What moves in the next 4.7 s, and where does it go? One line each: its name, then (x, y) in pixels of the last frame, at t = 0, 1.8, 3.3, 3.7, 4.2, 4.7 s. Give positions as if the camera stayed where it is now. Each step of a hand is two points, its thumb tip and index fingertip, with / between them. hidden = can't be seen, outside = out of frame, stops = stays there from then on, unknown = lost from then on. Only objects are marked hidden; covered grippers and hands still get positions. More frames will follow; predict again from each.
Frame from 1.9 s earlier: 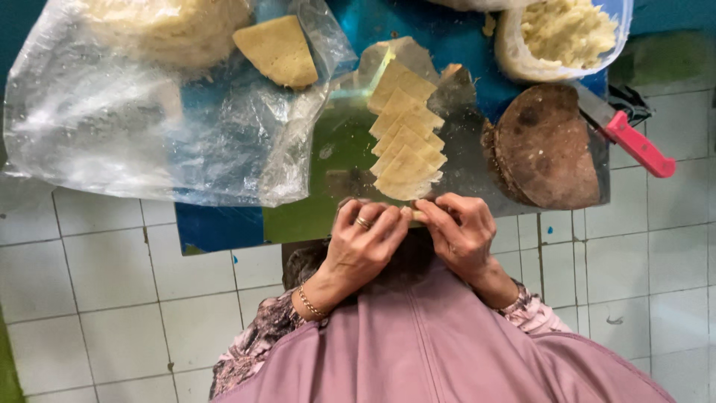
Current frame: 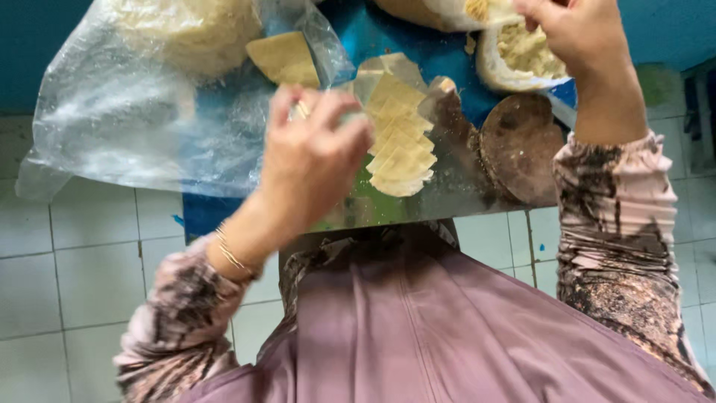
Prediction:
left hand: (349, 132)/(349, 127) (383, 188)/(377, 186) (385, 194)/(387, 185) (391, 198)/(394, 186) (366, 184)/(375, 172) (368, 190)/(380, 174)

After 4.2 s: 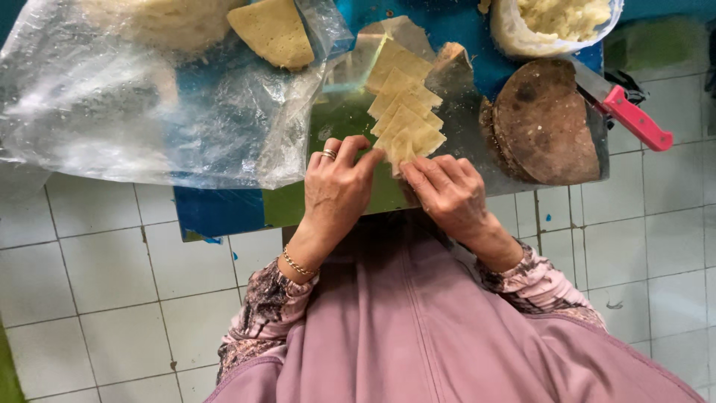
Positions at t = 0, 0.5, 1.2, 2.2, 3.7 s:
thin yellow pastry wrapper: (399, 157) (401, 146) (410, 174) (412, 189) (415, 181)
left hand: (369, 165)/(378, 152) (372, 171)/(384, 154) (403, 200)/(404, 192) (405, 201)/(402, 200) (405, 199)/(410, 184)
right hand: (413, 179)/(406, 162) (412, 162)/(410, 151) (415, 189)/(417, 181) (417, 203)/(416, 189) (420, 188)/(424, 183)

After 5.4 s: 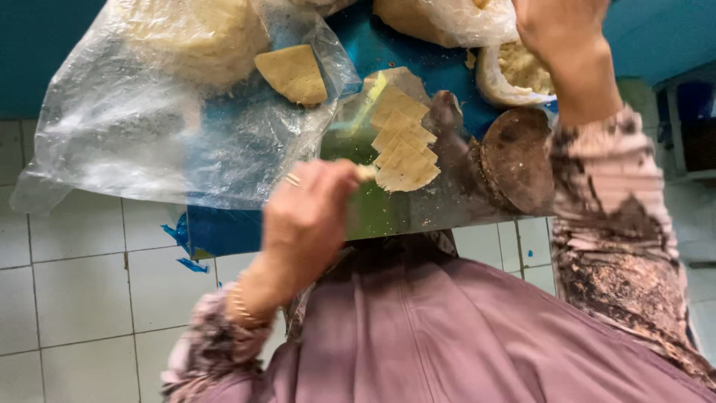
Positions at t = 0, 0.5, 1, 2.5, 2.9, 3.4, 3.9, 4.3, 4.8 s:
thin yellow pastry wrapper: (406, 169) (406, 169) (406, 169) (406, 169) (406, 169) (406, 169) (401, 165) (401, 163) (402, 201)
left hand: (345, 183)/(350, 178) (361, 13)/(345, 15) (382, 201)/(388, 181) (382, 177)/(378, 178) (379, 179)/(375, 178) (385, 182)/(382, 180) (387, 195)/(396, 182) (382, 188)/(391, 177) (388, 222)/(396, 219)

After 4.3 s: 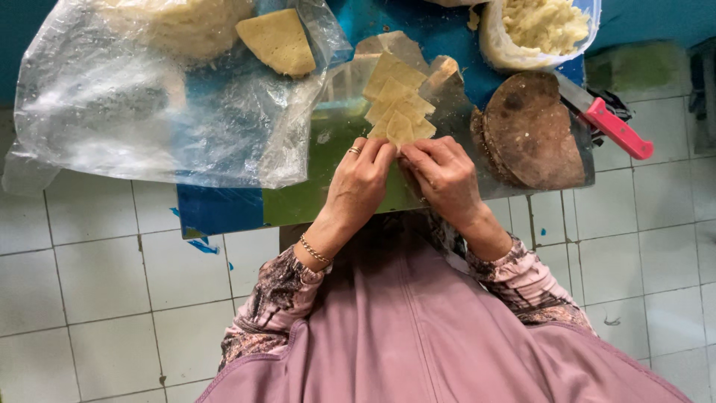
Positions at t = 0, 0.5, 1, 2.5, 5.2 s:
thin yellow pastry wrapper: (398, 134) (399, 175) (400, 177) (406, 178) hidden
left hand: (381, 163)/(390, 151) (387, 198)/(395, 195) (385, 205)/(393, 193) (391, 191)/(399, 186) (389, 169)/(390, 141)
right hand: (407, 161)/(406, 146) (410, 196)/(411, 190) (408, 196)/(405, 190) (440, 165)/(418, 156) unknown

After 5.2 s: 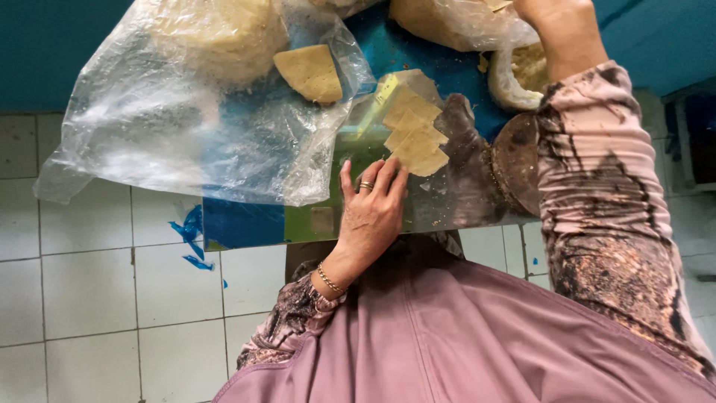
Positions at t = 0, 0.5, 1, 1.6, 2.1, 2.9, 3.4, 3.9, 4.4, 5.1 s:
thin yellow pastry wrapper: (421, 153) (421, 153) (421, 153) (421, 153) (421, 153) (421, 153) (421, 153) (421, 153) (414, 148) (416, 193)
left hand: (400, 193)/(402, 167) (400, 194)/(403, 172) (399, 192)/(404, 172) (397, 173)/(403, 154) (397, 176)/(417, 153) (403, 165)/(408, 157) (392, 166)/(396, 154) (387, 159)/(384, 156) (398, 176)/(404, 163) (397, 220)/(409, 208)

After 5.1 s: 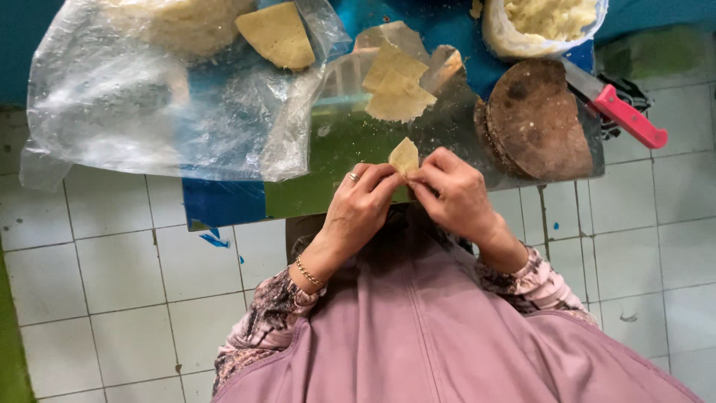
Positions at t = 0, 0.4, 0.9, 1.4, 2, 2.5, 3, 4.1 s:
left hand: (388, 190)/(400, 177) (398, 175)/(399, 171) (396, 183)/(399, 178) (391, 186)/(396, 180) (398, 179)/(400, 173) (396, 176)/(402, 173) (392, 183)/(402, 173) (397, 162)/(399, 153)
right hand: (413, 181)/(414, 174) (416, 177)/(414, 168) (413, 187)/(415, 182) (412, 180)/(418, 176) (414, 168)/(416, 165) (557, 55)/(541, 43) (428, 164)/(413, 151) (413, 167)/(413, 156)

